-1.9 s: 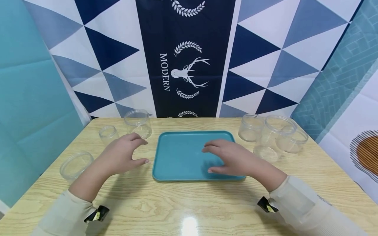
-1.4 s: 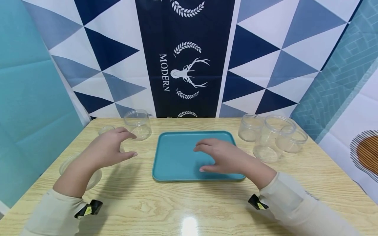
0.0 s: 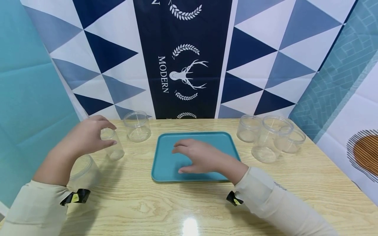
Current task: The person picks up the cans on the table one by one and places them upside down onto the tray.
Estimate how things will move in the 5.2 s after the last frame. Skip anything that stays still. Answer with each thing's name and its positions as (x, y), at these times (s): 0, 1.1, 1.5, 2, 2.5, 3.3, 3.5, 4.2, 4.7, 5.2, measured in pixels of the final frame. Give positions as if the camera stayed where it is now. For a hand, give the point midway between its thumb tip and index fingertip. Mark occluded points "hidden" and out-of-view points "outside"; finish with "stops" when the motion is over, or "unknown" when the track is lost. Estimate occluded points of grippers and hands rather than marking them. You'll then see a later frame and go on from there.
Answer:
narrow clear plastic can: (112, 144) (112, 144) (112, 144) (111, 145) (114, 146) (121, 141) (126, 140) (146, 141) (164, 142) (182, 139)
left hand: (122, 136) (122, 134) (121, 136) (118, 138) (120, 139) (128, 135) (131, 135) (149, 134) (162, 136) (180, 140)
right hand: (181, 162) (160, 162) (155, 161) (149, 160) (152, 155) (158, 149) (161, 146) (174, 139) (184, 136) (198, 131)

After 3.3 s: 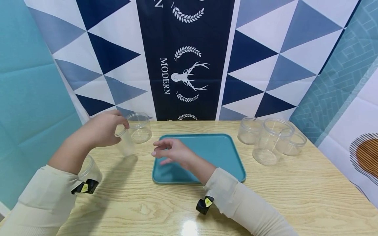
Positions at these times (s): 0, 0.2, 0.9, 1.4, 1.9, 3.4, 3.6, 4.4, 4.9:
narrow clear plastic can: (123, 140) (128, 139) (148, 138) (165, 139) (182, 138) (215, 131) (217, 128) (228, 121) (230, 119)
left hand: (130, 135) (133, 135) (150, 134) (163, 136) (181, 140) (172, 145) (169, 148) (162, 157) (163, 161)
right hand: (158, 150) (162, 147) (175, 140) (185, 137) (199, 132) (235, 128) (239, 124) (249, 114) (248, 112)

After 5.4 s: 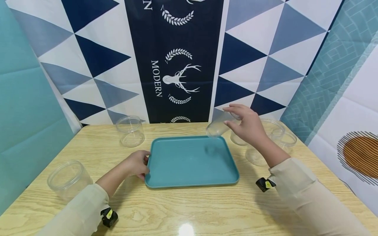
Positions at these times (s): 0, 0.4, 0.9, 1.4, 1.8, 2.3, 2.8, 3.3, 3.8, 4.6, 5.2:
narrow clear plastic can: (221, 125) (218, 132) stops
left hand: (155, 164) (155, 164) (155, 164) (155, 164) (155, 164) (154, 163) (162, 157) (177, 155) (195, 155) (216, 156) (230, 158)
right hand: (231, 116) (223, 121) (218, 123) (217, 125) (217, 125) (216, 123) (222, 126) (229, 132) (243, 132) (260, 130) (263, 133)

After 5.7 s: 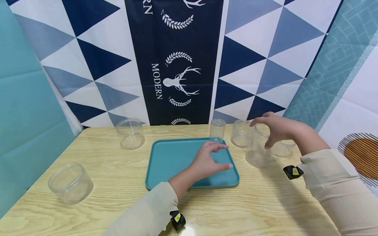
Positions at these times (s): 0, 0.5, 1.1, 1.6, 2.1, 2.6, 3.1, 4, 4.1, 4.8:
large tall clear plastic can: (263, 144) (261, 145) (253, 142) (248, 139) (237, 140) (226, 143) (211, 150) (199, 150) (195, 147) (180, 139)
left hand: (237, 156) (239, 156) (231, 149) (220, 141) (205, 135) (202, 140) (195, 142) (183, 142) (181, 141) (167, 134)
right hand: (263, 137) (262, 137) (260, 133) (257, 129) (254, 135) (241, 143) (228, 154) (227, 152) (229, 150) (239, 150)

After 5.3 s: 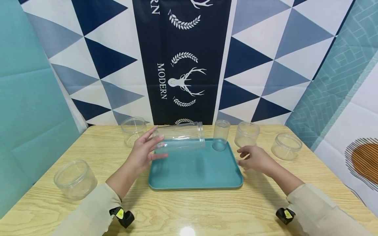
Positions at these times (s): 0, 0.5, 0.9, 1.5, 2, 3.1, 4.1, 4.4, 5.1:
large tall clear plastic can: (178, 138) (177, 137) (180, 137) (184, 134) (192, 135) (199, 137) stops
left hand: (166, 131) (168, 127) (171, 126) (182, 122) (197, 123) (213, 123) (212, 123) (211, 124) (197, 126)
right hand: (244, 157) (241, 158) (240, 158) (240, 159) (241, 160) (240, 160) (241, 160) (242, 159) (241, 150)

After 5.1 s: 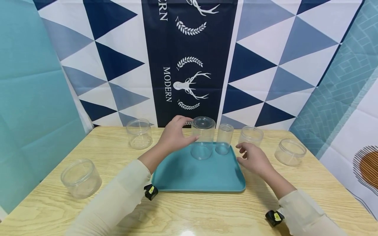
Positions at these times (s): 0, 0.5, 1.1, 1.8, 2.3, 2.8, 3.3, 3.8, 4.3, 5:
left hand: (201, 129) (191, 139) (178, 153) (160, 159) (146, 159) (131, 160) (111, 158) (99, 158) (96, 170) (93, 173)
right hand: (244, 153) (236, 154) (221, 162) (204, 167) (193, 171) (179, 174) (168, 173) (153, 174) (143, 176) (140, 174)

